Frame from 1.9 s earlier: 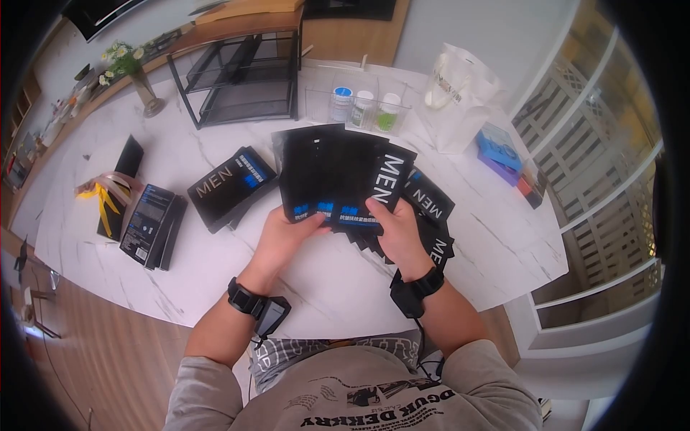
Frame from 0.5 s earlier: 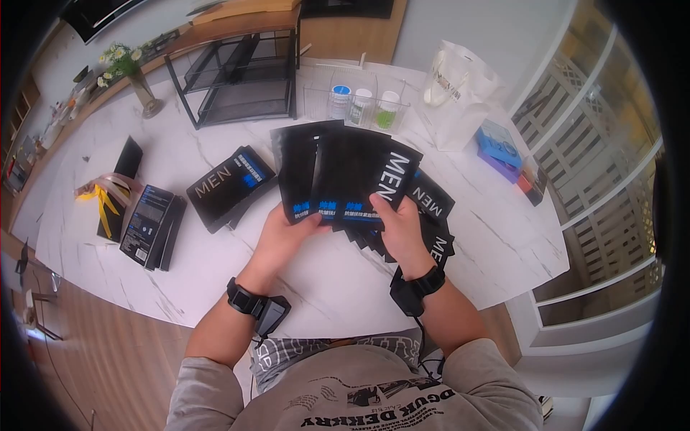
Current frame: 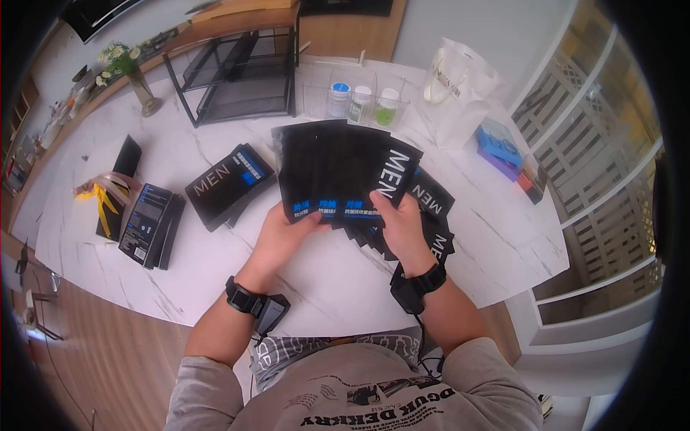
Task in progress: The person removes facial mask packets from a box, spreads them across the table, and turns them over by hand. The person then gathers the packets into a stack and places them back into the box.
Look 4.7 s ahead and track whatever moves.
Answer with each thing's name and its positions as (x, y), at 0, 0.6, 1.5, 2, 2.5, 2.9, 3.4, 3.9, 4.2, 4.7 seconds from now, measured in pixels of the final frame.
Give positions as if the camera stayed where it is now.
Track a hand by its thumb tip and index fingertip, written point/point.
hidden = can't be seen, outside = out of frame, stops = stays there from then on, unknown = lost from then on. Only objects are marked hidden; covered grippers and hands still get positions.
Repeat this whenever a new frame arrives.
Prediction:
bunch of black MEN mask packets: (346, 172) (347, 174) (337, 185) (340, 185) (338, 197) (339, 214) (340, 208) (338, 209) (338, 217) (340, 206)
left hand: (317, 214)/(320, 202) (316, 215)/(319, 203) (311, 212)/(312, 190) (319, 223)/(330, 196) (308, 211)/(322, 196) (276, 180)/(317, 196) (263, 176)/(319, 197) (261, 177)/(317, 196) (273, 182)/(316, 199) (320, 227)/(326, 218)
right hand: (375, 193)/(371, 191) (374, 195)/(371, 191) (370, 198)/(365, 176) (367, 202)/(359, 185) (373, 198)/(372, 165) (386, 190)/(356, 200) (403, 180)/(359, 195) (406, 181)/(357, 196) (393, 186)/(357, 200) (360, 212)/(354, 189)

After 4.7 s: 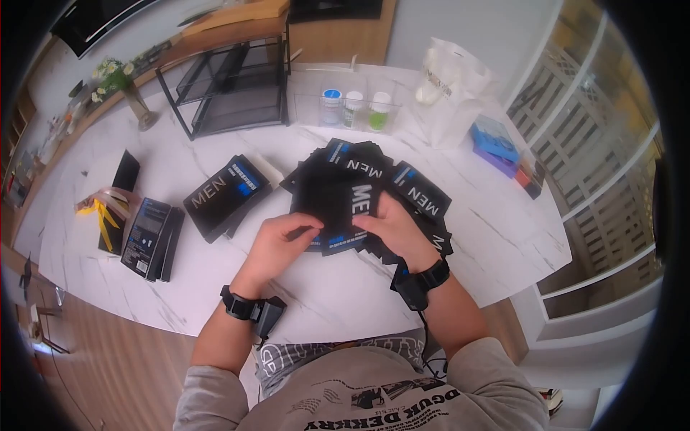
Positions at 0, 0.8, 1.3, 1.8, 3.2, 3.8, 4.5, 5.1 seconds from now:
bunch of black MEN mask packets: (334, 213) (333, 235) (332, 234) (339, 213) (349, 200) (321, 196) (332, 205) (330, 207)
left hand: (315, 235)/(320, 225) (309, 237)/(319, 219) (309, 234)/(319, 216) (319, 235)/(319, 218) (326, 235)/(318, 194) (311, 218)/(322, 211) (308, 214)/(305, 188) (309, 219)/(309, 193)
right hand: (354, 219)/(348, 196) (349, 244)/(339, 221) (350, 240)/(338, 220) (355, 217)/(350, 215) (351, 210)/(355, 195) (334, 238)/(335, 203) (351, 213)/(348, 197) (351, 214)/(354, 183)

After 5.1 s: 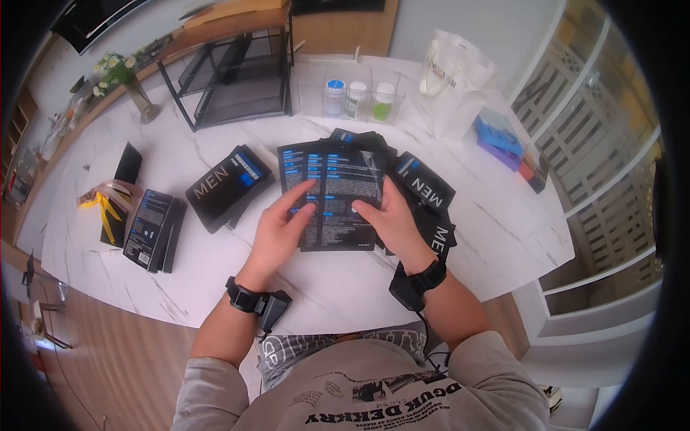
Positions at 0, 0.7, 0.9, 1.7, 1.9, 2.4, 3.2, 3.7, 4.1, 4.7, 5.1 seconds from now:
left hand: (312, 208)/(312, 182) (317, 217)/(309, 170) (317, 217)/(320, 181) (323, 222)/(328, 192) (323, 223)/(330, 194) (324, 224)/(331, 199) (323, 221)/(331, 208) stops

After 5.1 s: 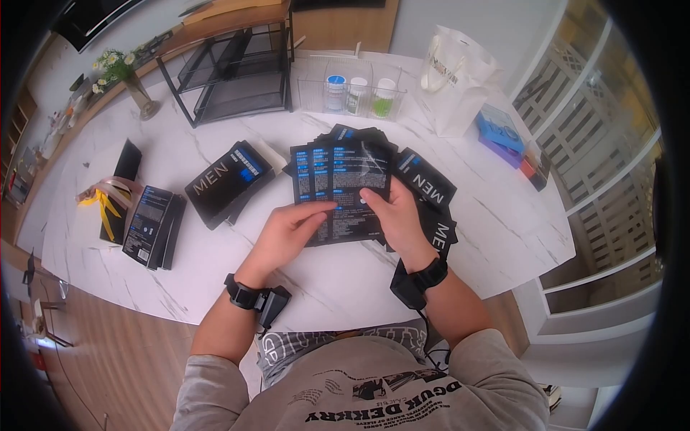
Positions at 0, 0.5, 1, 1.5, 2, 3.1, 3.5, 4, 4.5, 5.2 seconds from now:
left hand: (323, 218)/(332, 205) (322, 216)/(330, 201) (323, 216)/(331, 204) (322, 216)/(331, 204) (322, 217)/(331, 205) (323, 219)/(323, 179) unknown

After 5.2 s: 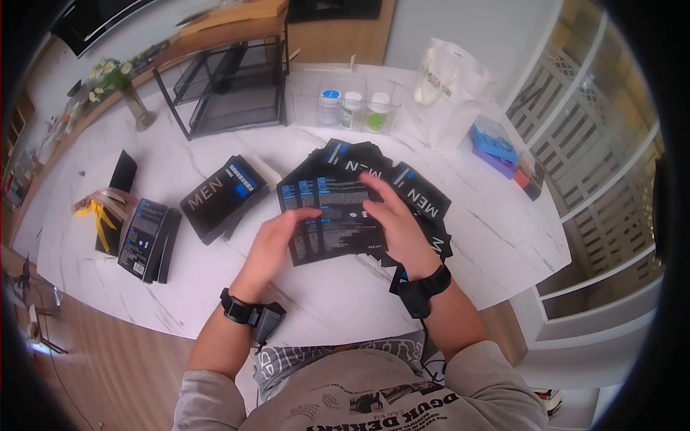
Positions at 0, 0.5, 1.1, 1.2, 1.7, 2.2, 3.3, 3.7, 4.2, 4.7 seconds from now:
bunch of black MEN mask packets: (332, 218) (324, 218) (336, 211) (339, 205) (326, 234) (334, 216) (337, 226) (342, 211) (343, 203) (345, 203)
left hand: (290, 209)/(317, 215) (256, 192)/(309, 205) (313, 238)/(322, 229) (305, 234)/(311, 226) (304, 232)/(310, 219) (314, 231)/(307, 204) (324, 244)/(327, 230) (326, 248)/(330, 245) (308, 237)/(314, 218) (312, 223)/(297, 202)
right hand: (368, 201)/(357, 186) (375, 196)/(356, 203) (354, 218)/(348, 202) (355, 214)/(351, 203) (352, 239)/(343, 220) (343, 224)/(342, 217) (337, 232)/(337, 213) (341, 222)/(362, 179) (318, 248)/(326, 205) (349, 219)/(337, 220)

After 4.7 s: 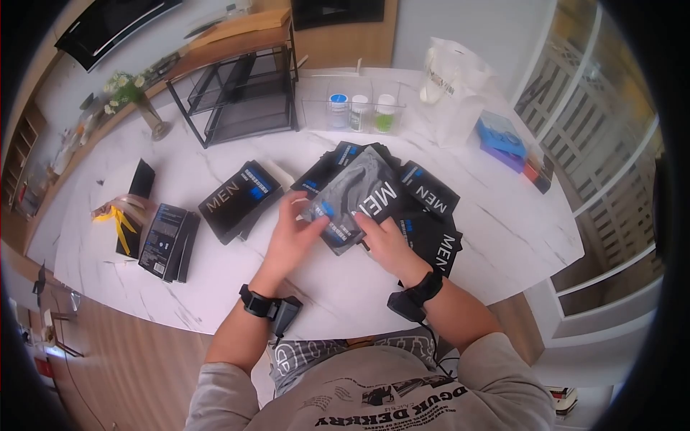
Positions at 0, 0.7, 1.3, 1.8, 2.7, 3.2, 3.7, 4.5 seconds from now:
bunch of black MEN mask packets: (354, 200) (356, 192) (363, 189) (370, 184) (367, 187) hidden hidden hidden
black MEN mask box with open flap: (239, 199) (241, 194) (247, 188) (292, 207) (307, 210) (313, 213) (274, 197) (239, 202)
left hand: (323, 221)/(308, 201) (268, 211)/(248, 174) (235, 230)/(227, 174) (272, 254)/(273, 188) (292, 253)/(283, 190) (296, 257)/(289, 192) (271, 246)/(245, 185) (307, 217)/(301, 213)
right hand: (358, 215)/(347, 217) (371, 200)/(364, 202) (383, 193)/(373, 193) (384, 192)/(375, 192) (381, 194)/(378, 187) (359, 219)/(352, 215) (355, 224)/(349, 218) (385, 190)/(376, 186)

